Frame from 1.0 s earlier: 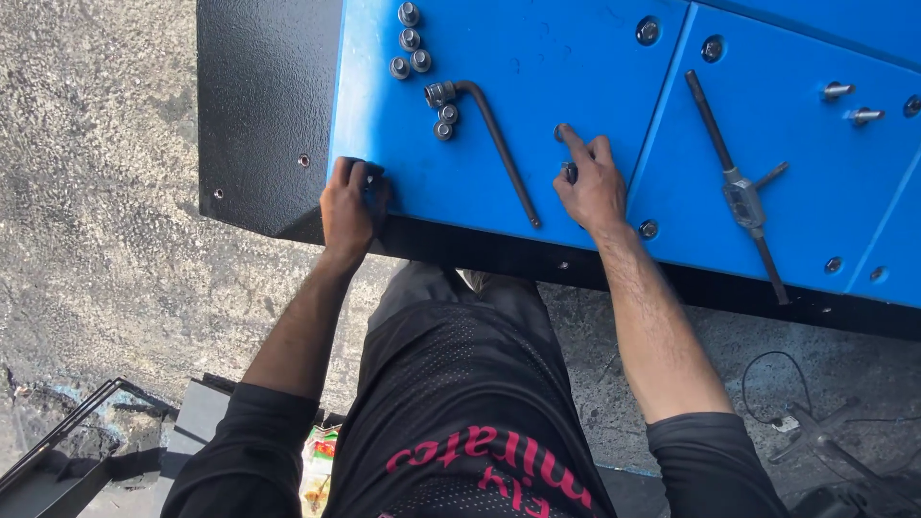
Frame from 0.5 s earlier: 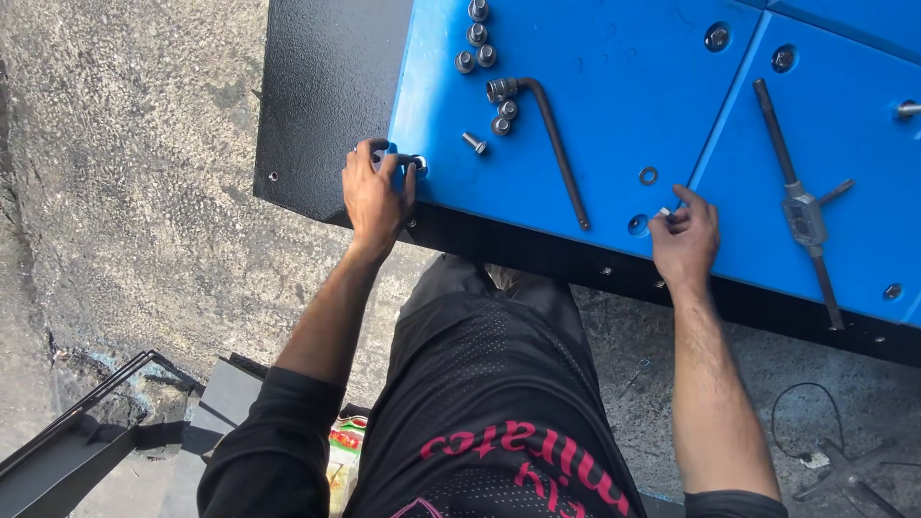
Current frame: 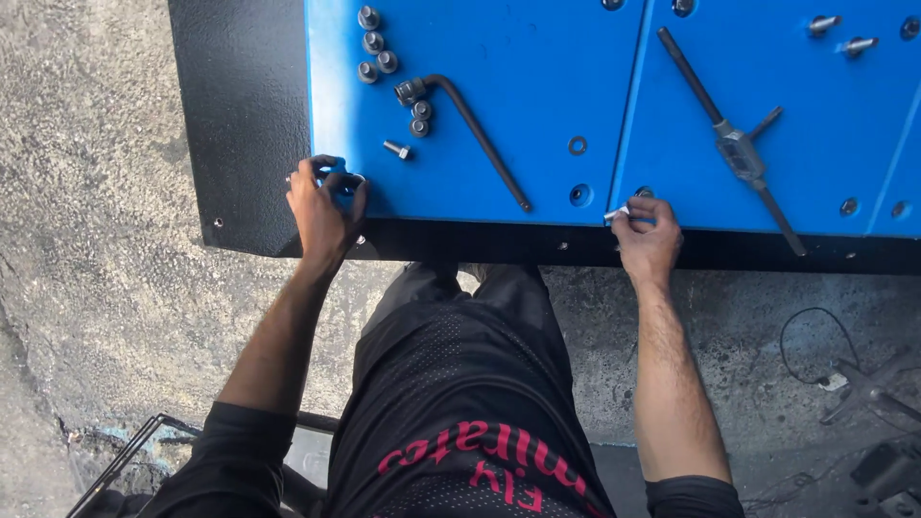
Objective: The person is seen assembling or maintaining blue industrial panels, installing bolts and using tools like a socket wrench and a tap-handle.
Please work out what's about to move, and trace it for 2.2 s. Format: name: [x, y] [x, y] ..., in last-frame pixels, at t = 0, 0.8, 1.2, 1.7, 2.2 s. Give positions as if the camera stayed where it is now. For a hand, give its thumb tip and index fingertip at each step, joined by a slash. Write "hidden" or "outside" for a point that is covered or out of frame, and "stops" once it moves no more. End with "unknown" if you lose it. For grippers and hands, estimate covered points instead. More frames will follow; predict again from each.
silver hex bolt: [616, 214] [606, 224] [587, 205] stops
flat metal washer: [577, 145] [587, 199] [581, 200] hidden hidden
flat metal washer: [355, 180] [401, 187] stops
left hand: [366, 188]/[356, 186] [362, 209]/[326, 190] [365, 224]/[312, 197] [365, 214]/[315, 188] [365, 213]/[320, 186]
right hand: [620, 215]/[633, 202] [603, 237]/[596, 196] [588, 211]/[597, 196] [583, 212]/[591, 195] [579, 220]/[592, 207]

